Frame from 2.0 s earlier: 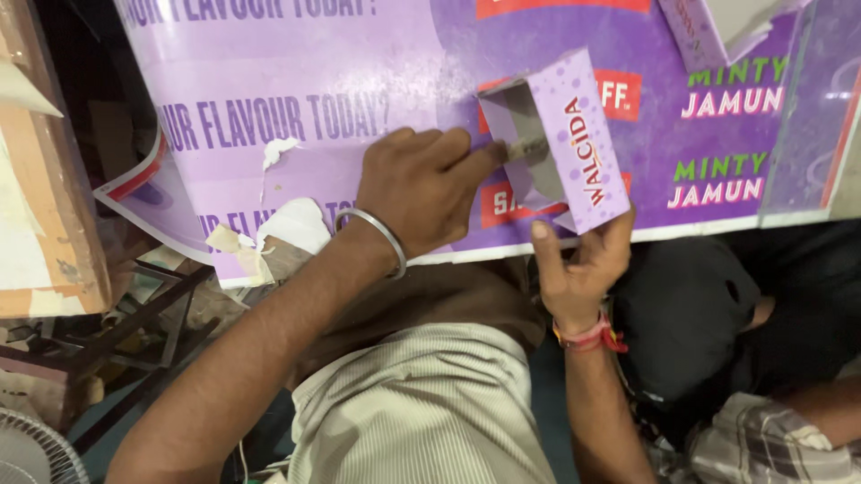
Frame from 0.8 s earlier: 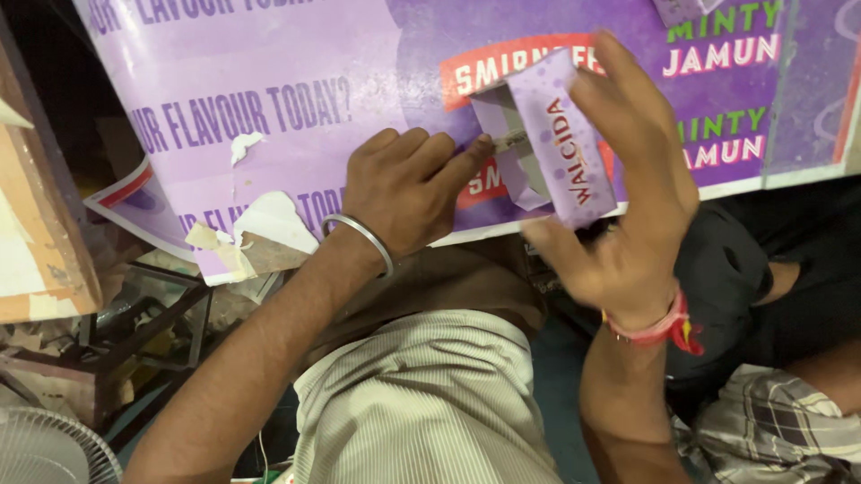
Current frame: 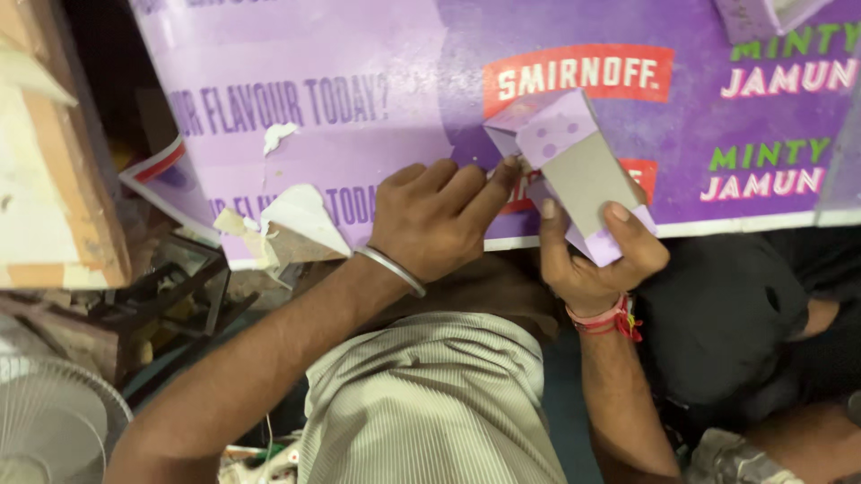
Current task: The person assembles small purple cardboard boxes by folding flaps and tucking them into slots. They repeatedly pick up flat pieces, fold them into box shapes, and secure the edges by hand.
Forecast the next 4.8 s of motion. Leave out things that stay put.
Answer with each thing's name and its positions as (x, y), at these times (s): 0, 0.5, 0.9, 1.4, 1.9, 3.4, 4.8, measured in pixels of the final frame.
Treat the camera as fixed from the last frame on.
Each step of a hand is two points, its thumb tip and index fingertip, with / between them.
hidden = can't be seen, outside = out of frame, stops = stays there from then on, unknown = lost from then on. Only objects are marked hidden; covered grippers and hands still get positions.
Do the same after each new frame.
small purple cardboard box: (572, 175) (568, 165) (554, 156) (526, 178) (501, 186) hidden hidden
small purple cardboard box: (767, 16) (767, 16) (767, 16) (767, 16) (767, 16) (767, 16) (480, 211)
flat tape-wrapped blade tool: (517, 164) (491, 122) (442, 151) hidden hidden (372, 87) (341, 52)
left hand: (485, 177)/(505, 158) (456, 148)/(483, 110) (418, 184)/(423, 160) (465, 191)/(469, 187) (469, 233)/(474, 227) (368, 117)/(353, 85) (391, 141)/(390, 122)
right hand: (551, 200)/(616, 211) (545, 188)/(606, 197) (542, 189)/(605, 177) (510, 221)/(566, 194) (505, 247)/(547, 204) outside (545, 164)/(510, 147)

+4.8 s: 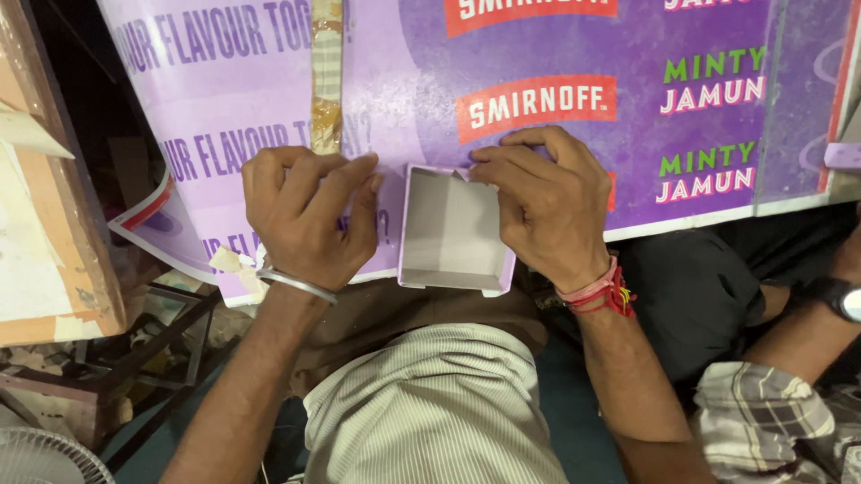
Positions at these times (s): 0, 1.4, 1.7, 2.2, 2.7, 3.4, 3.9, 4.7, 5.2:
small purple cardboard box: (457, 229) (450, 239) (457, 237) (456, 234) (462, 234) (462, 241) (457, 254) stops
left hand: (372, 171)/(371, 154) (450, 180)/(505, 121) (453, 191)/(482, 112) (415, 185)/(406, 190) (420, 184)/(431, 170) (425, 180)/(434, 181) (451, 207)/(436, 190) (438, 208)/(448, 184) (439, 205)/(438, 188)
right hand: (511, 182)/(479, 169) (478, 183)/(491, 179) (462, 188)/(469, 171) (468, 175)/(479, 173) (482, 169)/(487, 171) (489, 181)/(489, 179) (479, 201)/(471, 190) (470, 203)/(471, 200) (470, 186)/(461, 193)

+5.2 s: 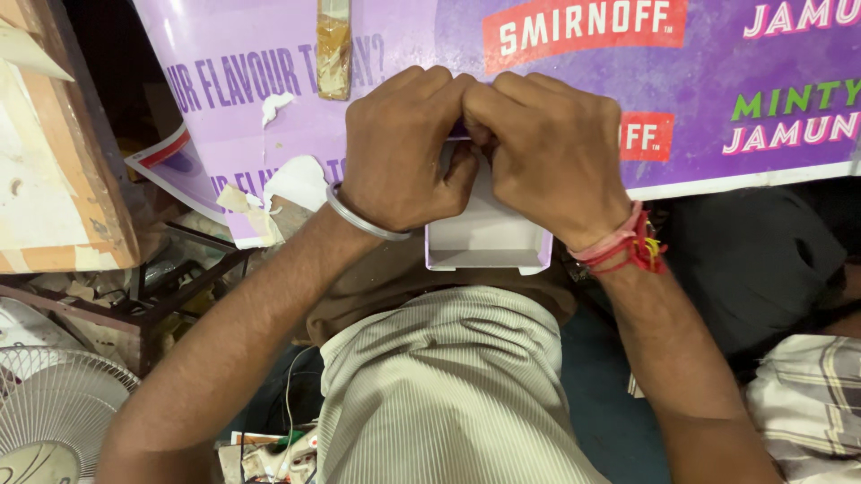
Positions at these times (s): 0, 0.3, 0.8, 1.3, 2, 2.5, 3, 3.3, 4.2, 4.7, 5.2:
small purple cardboard box: (490, 206) (484, 203) (487, 158) (498, 154) (506, 154) (508, 145) (444, 230) (475, 146) (477, 146) (508, 167) (507, 155)
left hand: (466, 147)/(464, 124) (463, 135)/(453, 96) (408, 166)/(409, 101) (431, 182)/(431, 136) (435, 176)/(438, 133) (451, 151)/(426, 126) (421, 207)/(427, 164) (380, 136)/(390, 83) (409, 95)/(421, 67) (500, 271)/(467, 138) (486, 216)/(438, 130)
right hand: (502, 127)/(491, 133) (483, 126)/(495, 121) (534, 109)/(565, 62) (526, 93)/(524, 55) (532, 87)/(531, 50) (538, 69)/(561, 32) (457, 151)/(466, 93) (483, 80)/(497, 3) (532, 96)/(542, 60) (512, 107)/(533, 65) (536, 101)/(548, 59)

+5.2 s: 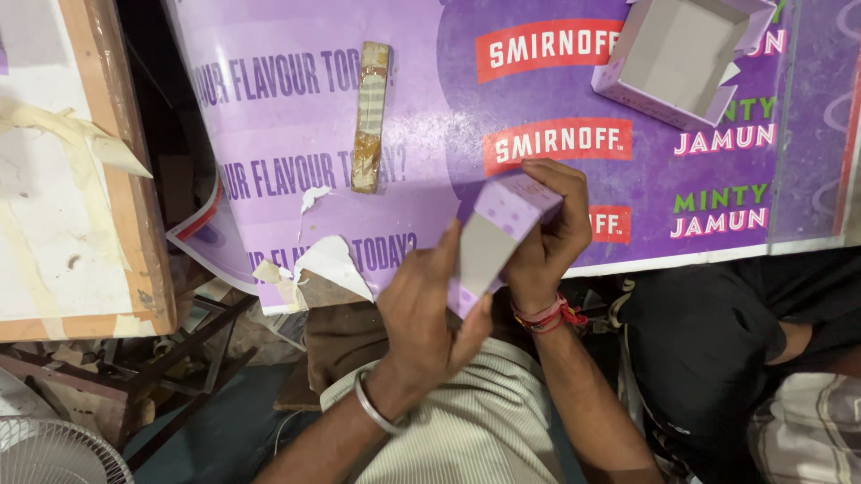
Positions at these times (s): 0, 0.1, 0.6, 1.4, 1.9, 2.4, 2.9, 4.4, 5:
small purple cardboard box: (500, 242) (495, 235) (480, 226) (493, 215) (496, 218) (470, 241) (494, 204) (502, 232) (489, 227)
flat tape-wrapped blade tool: (370, 117) (370, 117) (370, 117) (370, 117) (370, 117) (370, 117) (370, 117) (401, 162) (460, 256)
left hand: (485, 292)/(448, 225) (466, 278)/(434, 214) (438, 267)/(362, 214) (412, 237)/(375, 207) (418, 215)/(413, 182) (432, 256)/(436, 227) (378, 159)/(354, 116) (400, 173)/(389, 161) (442, 278)/(440, 268)
right hand: (520, 198)/(529, 169) (524, 193)/(527, 167) (523, 191)/(530, 171) (529, 204)/(541, 182) (508, 247)/(559, 184) (435, 296)/(467, 227) (505, 239)/(508, 206) (491, 248)/(494, 205) (458, 240)/(458, 175)

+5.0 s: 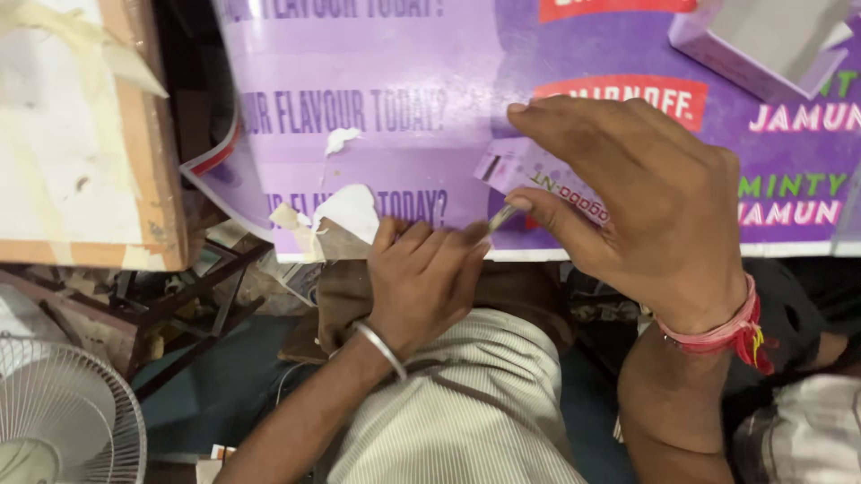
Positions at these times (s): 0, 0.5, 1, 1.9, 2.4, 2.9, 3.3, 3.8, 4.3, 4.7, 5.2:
small purple cardboard box: (545, 186) (496, 149) (513, 167) (534, 156) (534, 156) (598, 183) (591, 154) (579, 171) (557, 187) (558, 184) (557, 169)
flat tape-wrapped blade tool: (498, 219) hidden hidden hidden hidden (526, 166) (537, 183) (529, 182) (520, 184) (513, 186) (506, 187)
left hand: (472, 242)/(472, 231) (458, 185)/(461, 174) (531, 239)/(523, 252) (463, 172)/(464, 172) (518, 234)/(518, 231) (506, 193)/(503, 172) (513, 201)/(513, 187) (514, 207)/(516, 179) (447, 198)/(472, 161) (486, 226)/(512, 198) (475, 221)/(505, 180)
right hand: (504, 198)/(517, 121) (485, 164)/(491, 143) (484, 136)/(498, 127) (466, 159)/(503, 112) (491, 147)/(522, 102) (610, 224)/(662, 217) (612, 160)/(669, 110) (567, 257)/(667, 231) (575, 279)/(585, 226) (574, 263)/(587, 217) (563, 251)/(579, 207)

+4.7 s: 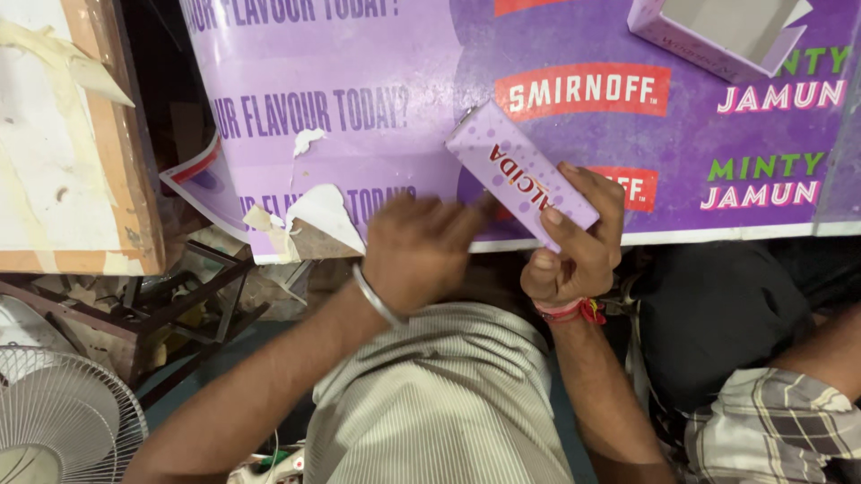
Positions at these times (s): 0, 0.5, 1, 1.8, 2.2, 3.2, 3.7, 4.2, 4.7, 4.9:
small purple cardboard box: (522, 175) (520, 160) (532, 161) (492, 177) hidden hidden hidden hidden hidden hidden
small purple cardboard box: (717, 30) (717, 30) (717, 30) (717, 30) (679, 41) (496, 197) (509, 187) (515, 181) (509, 179) (503, 188)
flat tape-wrapped blade tool: (480, 179) (474, 181) (446, 180) (328, 94) (336, 94) (350, 41) stops
left hand: (460, 221)/(483, 191) (448, 217)/(474, 174) (420, 207)/(431, 183) (337, 118)/(308, 90) (344, 120)/(316, 93) (439, 163)/(435, 149) (458, 156)/(441, 164) (466, 138)/(451, 138) (494, 104)/(472, 98) (481, 103)/(484, 113)
right hand: (540, 254)/(552, 207) (529, 242)/(544, 197) (571, 195)/(607, 154) (545, 136)/(582, 63) (595, 128)/(683, 80) (488, 138)/(478, 137) (486, 145)/(477, 129) (504, 129)/(485, 128) (509, 95)/(480, 18) (511, 92)/(460, 4)

